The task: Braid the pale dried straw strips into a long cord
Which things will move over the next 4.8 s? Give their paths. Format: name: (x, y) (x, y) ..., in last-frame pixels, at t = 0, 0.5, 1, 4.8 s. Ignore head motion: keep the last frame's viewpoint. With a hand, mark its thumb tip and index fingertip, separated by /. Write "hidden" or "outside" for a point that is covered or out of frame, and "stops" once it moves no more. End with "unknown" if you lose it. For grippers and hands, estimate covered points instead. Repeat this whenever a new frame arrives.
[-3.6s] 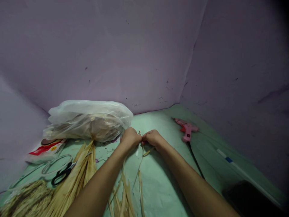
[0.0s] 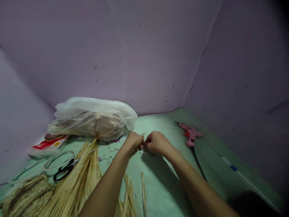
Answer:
right hand: (145, 145)/(147, 146) (139, 175)/(134, 176) (140, 140)/(142, 136) (150, 145)/(148, 146)

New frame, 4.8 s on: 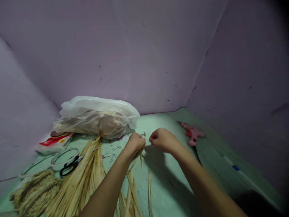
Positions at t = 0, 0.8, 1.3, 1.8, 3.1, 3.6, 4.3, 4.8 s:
pale straw braid with loose strands: hidden (146, 142) (141, 143) (141, 144) (117, 143) (132, 140) (139, 144) (140, 144)
right hand: (153, 143)/(151, 145) (150, 136)/(149, 137) (141, 133)/(143, 135) (141, 130)/(143, 134) (158, 120)/(157, 123) (133, 141)/(131, 143) (140, 131)/(142, 136) (146, 126)/(146, 131)

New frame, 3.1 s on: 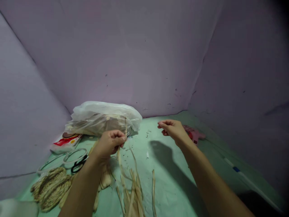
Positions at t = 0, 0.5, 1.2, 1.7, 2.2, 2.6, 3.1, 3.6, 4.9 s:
pale straw braid with loose strands: (122, 142) (135, 140) (141, 143) (143, 143) (142, 145) (142, 145) (141, 145) (143, 146) (136, 141)
left hand: (129, 138)/(125, 140) (139, 139)/(136, 141) (142, 145)/(141, 147) (142, 146)/(141, 148) (140, 146)/(141, 148) (141, 145)/(141, 148) (142, 147)/(142, 150) (144, 147)/(142, 150) (135, 142)/(134, 147)
right hand: (159, 122)/(158, 125) (136, 140)/(134, 142) (142, 131)/(144, 136) (147, 127)/(148, 132) (143, 132)/(143, 134) (143, 130)/(144, 135) (142, 133)/(143, 137) (141, 135)/(144, 140) (139, 138)/(138, 142)

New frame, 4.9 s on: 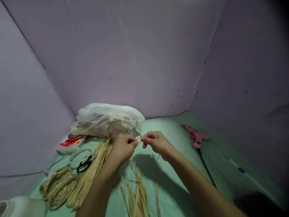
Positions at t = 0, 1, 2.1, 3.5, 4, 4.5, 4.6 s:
pale straw braid with loose strands: (140, 141) (144, 137) (137, 141) (135, 142) (148, 146) (148, 142) (143, 141)
left hand: (139, 142)/(138, 148) (145, 148)/(146, 147) (141, 141)/(138, 149) (134, 143)/(135, 143) (146, 148)/(147, 152) (148, 142)/(148, 146) (145, 140)/(145, 143)
right hand: (142, 139)/(142, 143) (144, 137)/(145, 139) (139, 140)/(139, 145) (136, 156)/(134, 157) (149, 131)/(148, 134) (149, 130)/(146, 137) (148, 132)/(144, 139)

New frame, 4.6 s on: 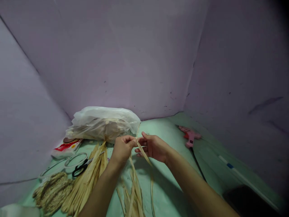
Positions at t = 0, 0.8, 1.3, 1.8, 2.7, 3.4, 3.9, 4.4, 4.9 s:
pale straw braid with loose strands: (137, 142) (136, 143) (141, 141) (135, 142) (135, 142) (135, 142) (151, 150) (139, 140) (140, 141)
left hand: (139, 141)/(139, 144) (133, 142)/(134, 145) (142, 153)/(145, 152) (138, 144)/(137, 150) (135, 143)/(135, 147) (134, 142)/(134, 143) (151, 154)/(149, 161) (140, 142)/(140, 147) (136, 142)/(136, 142)
right hand: (142, 133)/(138, 140) (137, 143)/(138, 145) (141, 139)/(142, 141) (135, 142)/(136, 146) (136, 142)/(136, 144) (137, 141)/(140, 149) (145, 133)/(144, 137) (139, 140)/(140, 144) (140, 140)/(140, 141)

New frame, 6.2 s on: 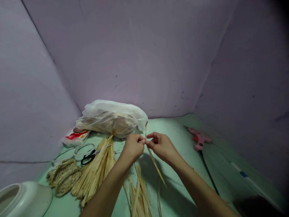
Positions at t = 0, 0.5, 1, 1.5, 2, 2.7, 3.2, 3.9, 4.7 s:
pale straw braid with loose strands: (146, 140) (142, 140) (147, 141) (148, 141) (150, 137) (147, 141) (153, 136) (146, 139) (143, 142)
left hand: (145, 141)/(146, 145) (141, 140)/(143, 141) (146, 140)/(147, 144) (147, 140)/(148, 133) (148, 142)/(149, 145) (150, 140)/(151, 144) (137, 139)/(136, 142) (148, 143)/(147, 146) (141, 143)/(142, 142)
right hand: (146, 141)/(147, 140) (144, 152)/(142, 153) (150, 138)/(149, 139) (147, 141)/(147, 145) (149, 139)/(149, 140) (145, 142)/(146, 144) (151, 135)/(152, 136) (144, 139)/(145, 139) (143, 147)/(143, 151)

